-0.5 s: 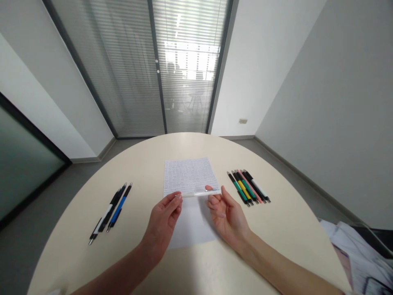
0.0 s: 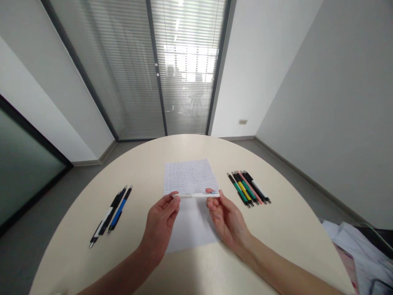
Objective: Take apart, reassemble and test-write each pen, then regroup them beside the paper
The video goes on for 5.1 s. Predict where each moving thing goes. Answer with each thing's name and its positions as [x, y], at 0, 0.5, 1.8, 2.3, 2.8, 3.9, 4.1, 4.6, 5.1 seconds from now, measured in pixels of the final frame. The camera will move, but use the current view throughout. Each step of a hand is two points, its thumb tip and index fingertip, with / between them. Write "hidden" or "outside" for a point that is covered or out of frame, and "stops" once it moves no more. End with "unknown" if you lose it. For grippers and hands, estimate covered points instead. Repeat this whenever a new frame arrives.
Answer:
white pen: [196, 196] [201, 198] hidden [263, 189] stops
blue pen with black grip: [120, 211] [120, 211] [120, 211] hidden hidden [198, 196] [198, 196] [217, 202] [218, 213]
silver pen tip cone: hidden hidden hidden hidden hidden [179, 198] [179, 198] [195, 209] [194, 209]
left hand: [182, 198]/[178, 194] [183, 198]/[182, 190] [192, 212]/[192, 212] unknown
right hand: [217, 189]/[210, 191] [212, 200]/[211, 205] [236, 187]/[234, 190] [204, 226]/[201, 231] [204, 226]/[201, 230] [215, 193]/[214, 195] [216, 193]/[214, 196] [213, 197]/[206, 201] [208, 209]/[206, 216]

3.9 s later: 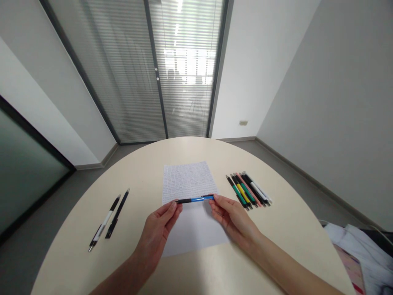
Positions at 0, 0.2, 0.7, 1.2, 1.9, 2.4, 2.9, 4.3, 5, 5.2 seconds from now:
blue pen with black grip: [194, 200] [194, 200] [212, 206] [212, 217] [212, 213] [212, 213] [212, 212] [215, 207] [214, 215] [216, 214]
silver pen tip cone: [176, 202] [176, 202] [191, 212] [191, 213] [189, 214] [188, 215] [189, 215] [178, 210] stops
left hand: [176, 205]/[179, 201] [176, 206]/[178, 202] [190, 215]/[190, 211] [186, 221]/[191, 225] [183, 215]/[187, 221] [187, 217]/[188, 211] [189, 218]/[189, 212] [174, 211]/[177, 196] [184, 218]/[187, 221] [183, 219]/[185, 222]
right hand: [213, 196]/[211, 198] [213, 196]/[212, 199] [209, 201]/[203, 204] [203, 213]/[202, 220] [205, 209]/[202, 214] [203, 211]/[200, 215] [205, 207]/[205, 211] [208, 201]/[209, 201] [208, 213]/[209, 212] [209, 216]/[207, 207]

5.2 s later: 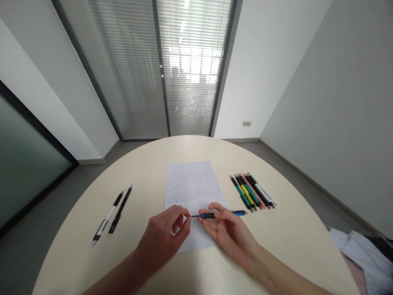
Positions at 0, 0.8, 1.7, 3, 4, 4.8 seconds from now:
blue pen with black grip: [223, 215] [232, 210] [230, 215] [237, 205] [215, 221] [208, 217]
thin ink refill: [195, 216] [202, 205] [198, 211] [196, 221] stops
left hand: [187, 217]/[189, 221] [184, 216]/[185, 222] [202, 223]/[207, 232] [196, 220]/[195, 228] [198, 223]/[196, 232] [201, 255]/[198, 260]
right hand: [214, 216]/[211, 207] [220, 209]/[221, 202] [220, 214]/[221, 209] [224, 200]/[225, 197] [214, 220]/[203, 211] [206, 242]/[203, 237]

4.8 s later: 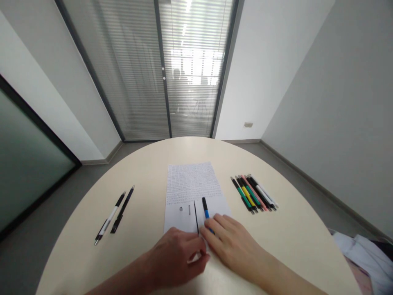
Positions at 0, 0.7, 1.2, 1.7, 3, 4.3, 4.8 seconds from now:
blue pen with black grip: [208, 218] [207, 218] [209, 218] [215, 210] [208, 226] [207, 231] [210, 225]
thin ink refill: [196, 220] [196, 220] [196, 220] [196, 219] [185, 195] [199, 209] [206, 199]
left hand: [201, 256]/[198, 261] [200, 280]/[196, 277] [203, 268]/[197, 271] [197, 228]/[194, 237] [185, 201]/[187, 200] [194, 207]/[194, 203] [186, 211]/[184, 214]
right hand: [206, 243]/[204, 238] [209, 232]/[216, 241] [206, 209]/[212, 220] [214, 210]/[215, 215] [208, 229]/[213, 237] [205, 234]/[212, 240] [209, 226]/[214, 235]

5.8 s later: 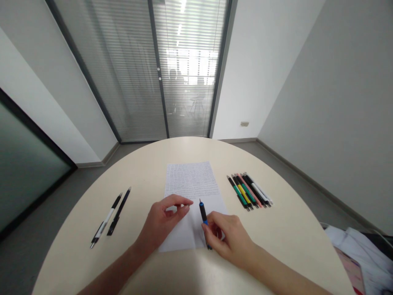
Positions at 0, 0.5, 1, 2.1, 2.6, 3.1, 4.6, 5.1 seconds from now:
blue pen with black grip: [206, 225] [202, 232] [202, 233] [203, 231] [205, 225] [206, 223] [207, 214] [207, 214]
silver pen tip cone: hidden hidden hidden hidden [178, 206] [185, 200] [186, 207] [187, 206]
left hand: [187, 205]/[192, 203] [189, 203]/[189, 197] [191, 206]/[191, 201] [193, 212]/[193, 210] [180, 201]/[181, 198] [184, 204]/[185, 202] [190, 209]/[189, 206] [191, 209]/[190, 204]
right hand: [204, 227]/[211, 235] [201, 234]/[207, 242] [201, 235]/[207, 242] [201, 234]/[207, 240] [203, 228]/[210, 235] [203, 225]/[209, 232] [207, 211]/[204, 218] [205, 216]/[206, 216]

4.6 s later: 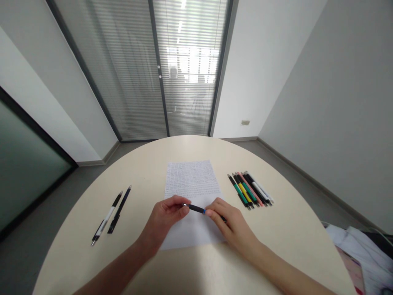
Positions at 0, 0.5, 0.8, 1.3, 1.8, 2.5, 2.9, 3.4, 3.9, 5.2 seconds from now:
blue pen with black grip: [208, 213] [208, 213] [208, 212] [209, 212] [209, 209] [209, 197] [213, 195] [222, 189] [218, 181] [214, 189]
silver pen tip cone: [186, 206] [188, 205] [188, 205] [187, 205] [186, 204] [184, 202] [188, 199] [200, 192] [203, 188] hidden
left hand: [191, 208]/[189, 205] [191, 208]/[190, 203] [191, 208]/[190, 202] [191, 207]/[190, 202] [189, 206]/[188, 201] [187, 203]/[184, 199] [193, 207]/[191, 200] [205, 230]/[205, 224] [207, 240]/[209, 234] [204, 245]/[215, 249]
right hand: [208, 210]/[205, 217] [206, 215]/[207, 215] [207, 211]/[208, 216] [207, 214]/[211, 211] [210, 206]/[212, 211] [221, 196]/[212, 193] [234, 183]/[219, 187] [244, 181]/[238, 180] [225, 176]/[220, 171] [196, 189]/[203, 195]

